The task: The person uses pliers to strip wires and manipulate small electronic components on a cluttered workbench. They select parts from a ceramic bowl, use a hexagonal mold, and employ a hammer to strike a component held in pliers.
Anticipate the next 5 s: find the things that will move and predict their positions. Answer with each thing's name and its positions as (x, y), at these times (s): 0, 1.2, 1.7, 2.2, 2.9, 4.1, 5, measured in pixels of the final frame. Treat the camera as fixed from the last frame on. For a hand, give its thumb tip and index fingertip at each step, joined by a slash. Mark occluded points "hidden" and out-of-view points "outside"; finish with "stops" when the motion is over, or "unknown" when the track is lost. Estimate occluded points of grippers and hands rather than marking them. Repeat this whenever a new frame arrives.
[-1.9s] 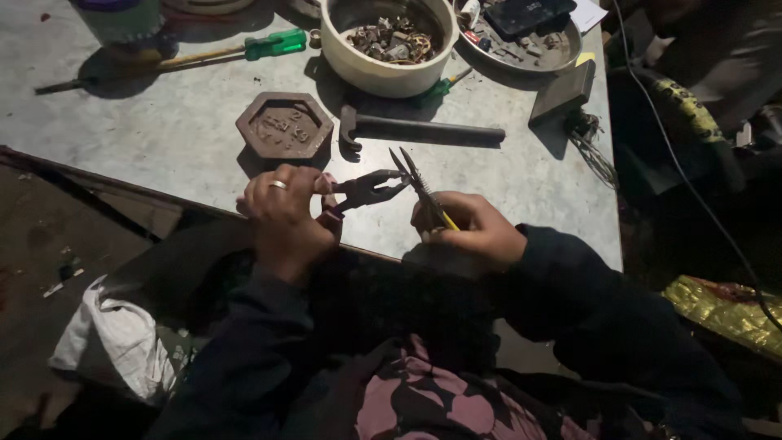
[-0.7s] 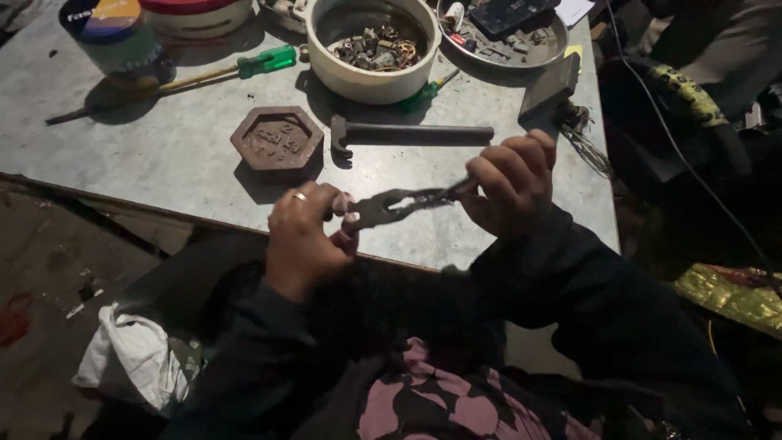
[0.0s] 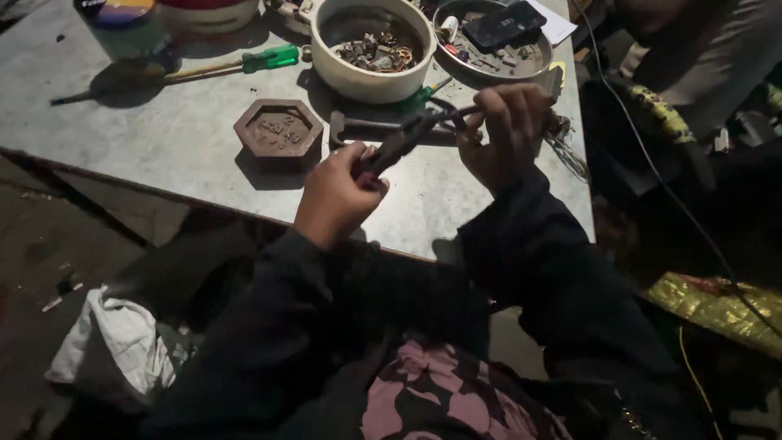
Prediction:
red-handled combination pliers: (376, 163) (346, 104) (328, 108) (226, 122) (222, 121) (92, 145) (216, 72)
yellow-and-red needle-nose pliers: (474, 110) (388, 23) (375, 31) outside hidden (451, 168) (452, 164)
left hand: (383, 178)/(370, 157) (386, 120)/(371, 125) (370, 128)/(362, 136) (282, 141)/(287, 140) (283, 150)/(304, 141) (91, 131)/(133, 129) (378, 66)/(372, 58)
right hand: (475, 112)/(481, 100) (373, 43)/outside (368, 72)/(361, 24) (310, 33)/outside outside (447, 199)/(444, 158) (427, 194)/(423, 165)

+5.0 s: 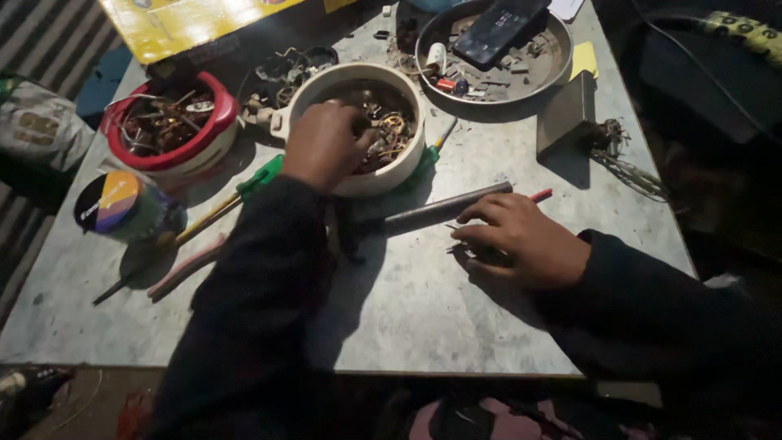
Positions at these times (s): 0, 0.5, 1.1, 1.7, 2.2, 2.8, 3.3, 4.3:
yellow-and-red needle-nose pliers: (489, 242) (487, 234) (484, 230) (484, 230) (484, 230) (484, 230) (484, 230) (437, 263)
left hand: (371, 138)/(363, 129) (356, 89)/(352, 80) (435, 174)/(431, 159) (451, 174)/(451, 150) (458, 180)/(456, 147) (179, 93)/(149, 61) (364, 153)/(368, 131) (343, 160)/(350, 143)
right hand: (471, 269)/(456, 238) (473, 261)/(459, 233) (496, 219)/(488, 194) (592, 127)/(591, 118) (570, 137)/(554, 121) (497, 203)/(490, 169) (477, 241)/(460, 211) (485, 286)/(468, 263)

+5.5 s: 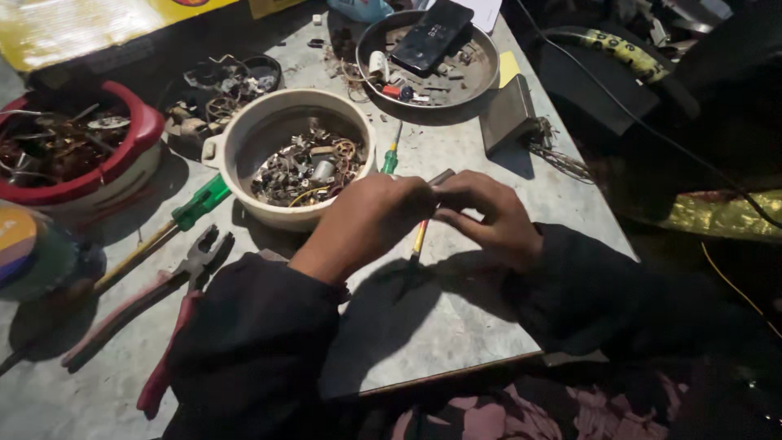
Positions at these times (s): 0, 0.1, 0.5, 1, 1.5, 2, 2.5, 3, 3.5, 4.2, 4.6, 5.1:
left hand: (429, 210)/(431, 196) (425, 203)/(428, 182) (339, 128)/(330, 103) (390, 183)/(397, 170) (182, 113)/(160, 89) (336, 176)/(331, 161) (344, 176)/(353, 151) (363, 168)/(369, 153) (300, 139)/(298, 115) (329, 148)/(330, 112) (125, 120)/(100, 94) (276, 133)/(274, 129)
right hand: (446, 220)/(440, 193) (456, 194)/(452, 178) (506, 134)/(496, 130) (435, 193)/(431, 175) (430, 206)/(422, 187) (429, 230)/(413, 208) (426, 235)/(412, 210) (425, 222)/(407, 191) (492, 163)/(508, 147) (438, 231)/(417, 192) (442, 227)/(419, 200) (439, 229)/(417, 206)

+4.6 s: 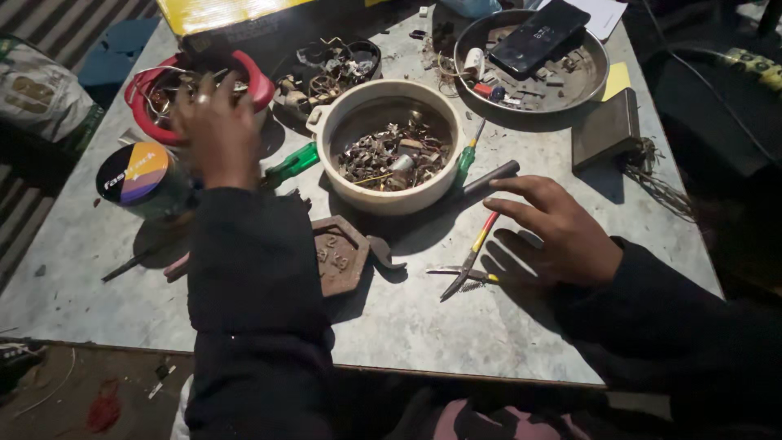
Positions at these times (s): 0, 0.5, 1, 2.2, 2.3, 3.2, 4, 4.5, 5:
small silver cylindrical capacitor: (402, 164) (402, 164) (402, 164) (402, 164) (402, 164) (402, 164) (409, 164) (398, 115) (404, 120)
left hand: (245, 89)/(231, 65) (365, 119)/(364, 114) (312, 86)/(308, 75) (315, 106)/(314, 84) (328, 128)/(325, 92) (329, 113)/(330, 77) (414, 173)/(398, 152) (392, 120)/(384, 87) (400, 172)/(406, 147)

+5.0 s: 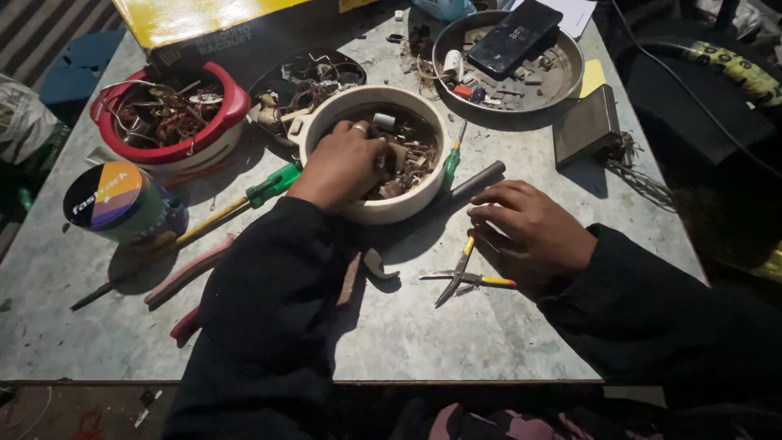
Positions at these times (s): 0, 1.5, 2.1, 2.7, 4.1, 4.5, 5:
yellow-and-red needle-nose pliers: (466, 270) (466, 270) (466, 270) (466, 270) (489, 260) (493, 239) (515, 263)
small black and silver component: hidden (517, 217) (538, 185) (556, 157) (403, 332) (405, 359) (410, 328)
left hand: (384, 176)/(389, 150) (482, 222)/(481, 181) (474, 218)/(477, 187) (487, 212)/(497, 163) (404, 346)/(402, 318) (412, 368)/(407, 334) (418, 344)/(409, 314)
right hand: (484, 236)/(473, 216) (524, 232)/(515, 202) (580, 140)/(570, 131) (578, 163)/(568, 147) (526, 280)/(507, 212) (523, 264)/(526, 224) (530, 277)/(505, 236)

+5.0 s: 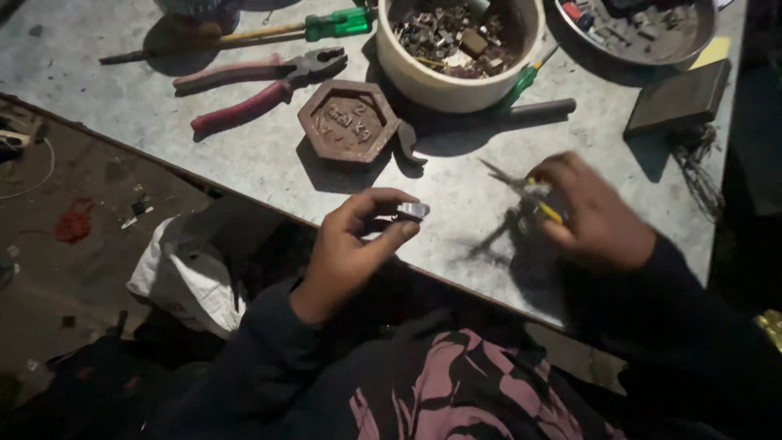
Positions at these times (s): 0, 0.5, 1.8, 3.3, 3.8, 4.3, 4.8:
yellow-and-red needle-nose pliers: (535, 198) (500, 217) (496, 226) (478, 217) (481, 227) (475, 252) (472, 321)
small black and silver component: (412, 211) (423, 202) (421, 215) (430, 172) (436, 165) (428, 184) (403, 223)
left hand: (414, 228)/(416, 199) (413, 208)/(422, 191) (424, 228)/(425, 202) (436, 195)/(430, 156) (441, 180)/(454, 154) (428, 195)/(448, 176) (393, 225)/(426, 225)
right hand: (539, 222)/(535, 175) (527, 250)/(518, 190) (520, 239)/(520, 208) (484, 245)/(499, 216) (479, 252)/(490, 238) (478, 279)/(481, 294) (491, 348)/(496, 367)

